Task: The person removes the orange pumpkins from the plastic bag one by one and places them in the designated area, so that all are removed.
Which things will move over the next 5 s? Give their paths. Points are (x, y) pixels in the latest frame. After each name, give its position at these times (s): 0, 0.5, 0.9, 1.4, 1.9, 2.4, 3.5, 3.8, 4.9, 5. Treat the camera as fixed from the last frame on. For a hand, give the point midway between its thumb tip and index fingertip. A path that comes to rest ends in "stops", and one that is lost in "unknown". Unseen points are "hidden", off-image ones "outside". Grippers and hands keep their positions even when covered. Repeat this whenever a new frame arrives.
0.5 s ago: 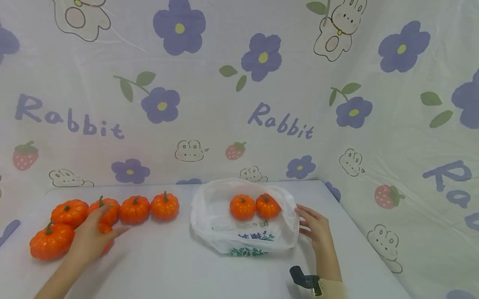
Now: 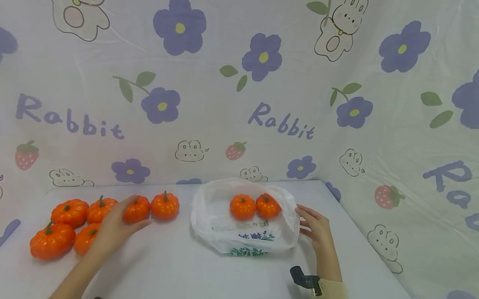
left hand: (161, 202) (177, 198) (188, 196) (200, 195) (215, 194) (226, 194) (241, 196) (246, 197) (243, 196) (241, 196)

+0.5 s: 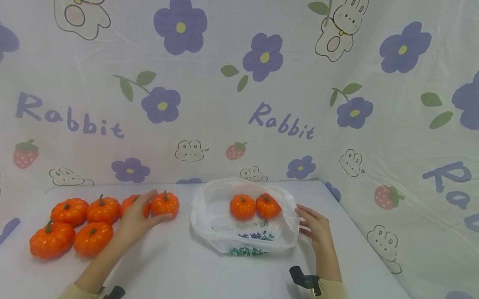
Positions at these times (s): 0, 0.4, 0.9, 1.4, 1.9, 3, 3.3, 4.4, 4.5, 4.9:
small orange pumpkin: (242, 207) (242, 207) (242, 207) (242, 207) (242, 207) (242, 207) (242, 207) (237, 206) (236, 206) (228, 204)
left hand: (177, 197) (188, 196) (200, 195) (215, 193) (226, 193) (241, 196) (246, 197) (243, 196) (241, 195) (235, 195)

